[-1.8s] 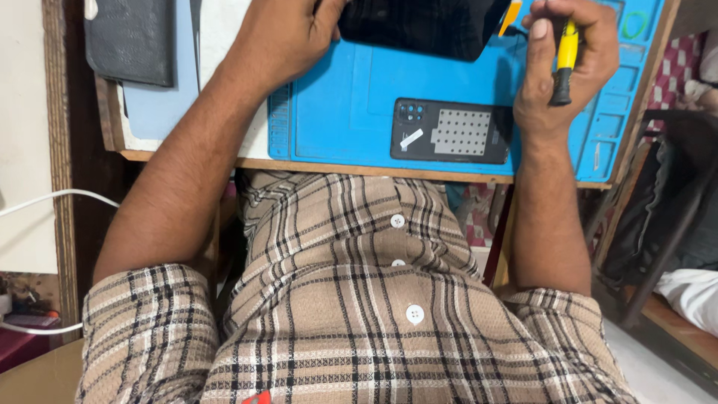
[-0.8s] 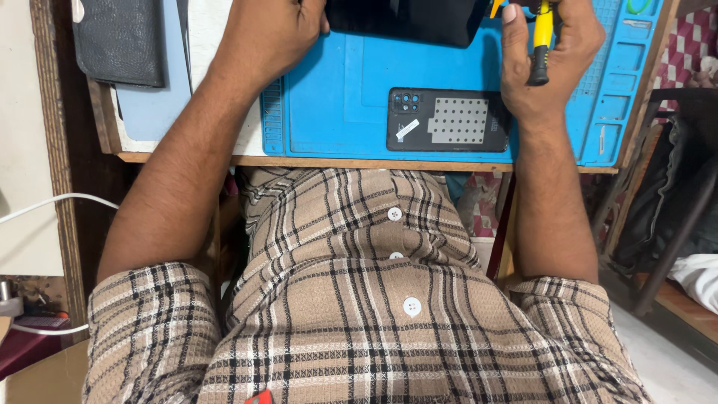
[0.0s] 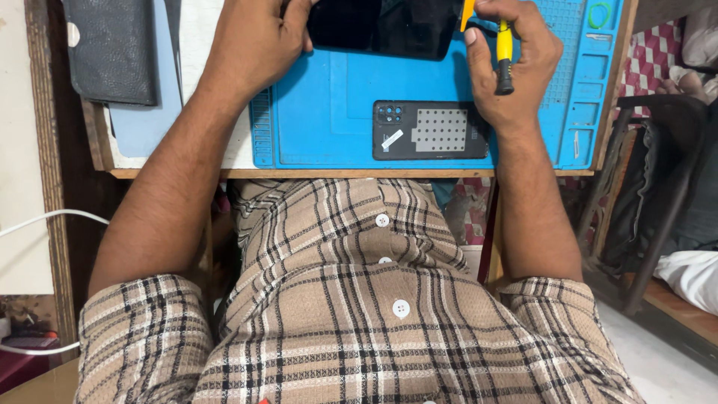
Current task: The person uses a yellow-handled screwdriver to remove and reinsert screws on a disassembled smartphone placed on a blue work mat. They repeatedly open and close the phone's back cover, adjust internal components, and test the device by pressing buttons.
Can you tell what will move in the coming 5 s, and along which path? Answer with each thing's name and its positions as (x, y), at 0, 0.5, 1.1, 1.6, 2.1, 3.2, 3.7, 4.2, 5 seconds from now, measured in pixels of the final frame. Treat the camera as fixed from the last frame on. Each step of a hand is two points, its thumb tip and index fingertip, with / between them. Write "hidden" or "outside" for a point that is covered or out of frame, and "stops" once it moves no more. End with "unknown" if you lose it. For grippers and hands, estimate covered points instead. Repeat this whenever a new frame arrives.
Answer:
disassembled smartphone: (384, 25) (383, 24) (384, 21) (384, 19) (385, 17) (391, 11) (390, 12) (390, 12) (392, 18)
yellow-handled screwdriver: (505, 43) (506, 43) (505, 42) (506, 43) (506, 42) (510, 36) (510, 38) (510, 37) (578, 6)
black charging cable with orange tag: (473, 25) (477, 22) (480, 24) (482, 23) (483, 23) (489, 21) (488, 21) (489, 20) (480, 54)
left hand: outside/(315, 10) outside/(314, 10) outside/(311, 13) outside/(307, 14) outside outside outside outside (330, 17)/outside
right hand: (476, 31)/(483, 9) (476, 27)/(485, 12) (473, 27)/(482, 10) (475, 28)/(483, 10) (474, 30)/(484, 12) (479, 28)/(489, 9) (480, 28)/(489, 9) (486, 28)/(493, 7) outside

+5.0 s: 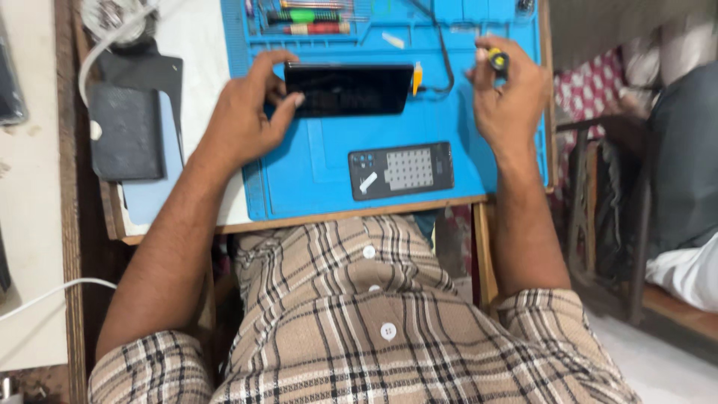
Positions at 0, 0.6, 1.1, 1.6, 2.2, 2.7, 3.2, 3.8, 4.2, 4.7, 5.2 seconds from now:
disassembled smartphone: (348, 90) (347, 91) (345, 112) (333, 96) (341, 113) (349, 113) (343, 113) (354, 107) (355, 107) (351, 122) (346, 124)
yellow-handled screwdriver: (496, 59) (487, 17) outside (435, 0) (393, 29) (331, 25) (315, 16) hidden hidden hidden (325, 31)
phone back cover: (401, 171) (401, 171) (401, 171) (401, 171) (401, 171) (401, 171) (401, 171) (401, 171) (411, 161) (357, 92) (344, 109)
left hand: (298, 97)/(292, 52) (294, 108)/(289, 86) (280, 123)/(287, 102) (286, 107)/(276, 81) (302, 145)/(305, 86) (311, 148)/(312, 97) (310, 149)/(307, 95) (322, 146)/(316, 96) (321, 149)/(315, 92) (316, 154)/(301, 59) (314, 150)/(302, 73)
right hand: (485, 50)/(485, 41) (502, 28)/(517, 21) outside (447, 13)/outside (401, 38)/(385, 16) (325, 35)/(304, 17) (318, 32)/(307, 16) (433, 192)/(444, 144) (448, 168)/(462, 142) (412, 114)/(407, 106) (383, 144)/(385, 112)

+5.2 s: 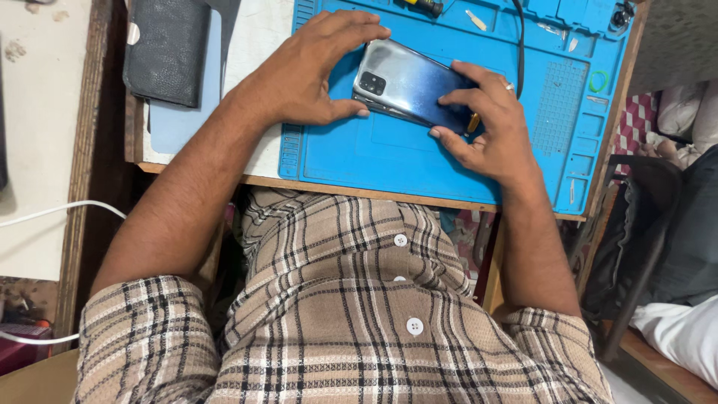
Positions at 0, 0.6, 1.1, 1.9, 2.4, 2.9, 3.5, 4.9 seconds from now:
disassembled smartphone: (408, 101) (396, 108) (394, 118) (395, 110) (398, 107) (400, 102) (405, 87) (409, 65)
phone back cover: (417, 85) (439, 60) (422, 82) (394, 107) (397, 104) (398, 100) (406, 86) (409, 65)
black charging cable with orange tag: (476, 121) (476, 121) (476, 121) (476, 121) (476, 121) (463, 113) (466, 106) (459, 96)
left hand: (364, 119)/(383, 33) (354, 128)/(355, 118) (353, 111)/(358, 101) (361, 126)/(365, 59) (359, 126)/(364, 63) (357, 121)/(368, 55) (358, 109)/(375, 41) (368, 95)/(385, 39)
right hand: (436, 132)/(450, 100) (465, 100)/(478, 80) (443, 115)/(456, 90) (418, 139)/(420, 99) (433, 141)/(444, 97) (463, 123)/(462, 103) (470, 114)/(475, 98) (459, 120)/(474, 88)

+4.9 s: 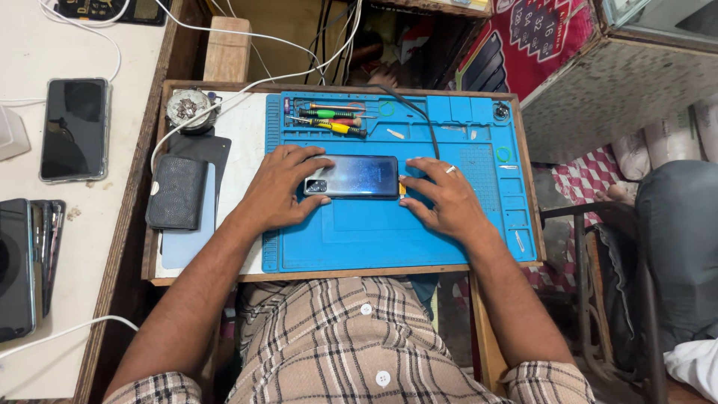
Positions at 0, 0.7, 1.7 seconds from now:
right hand: (401, 205)/(403, 180) (396, 207)/(411, 181) (406, 191)/(406, 171)

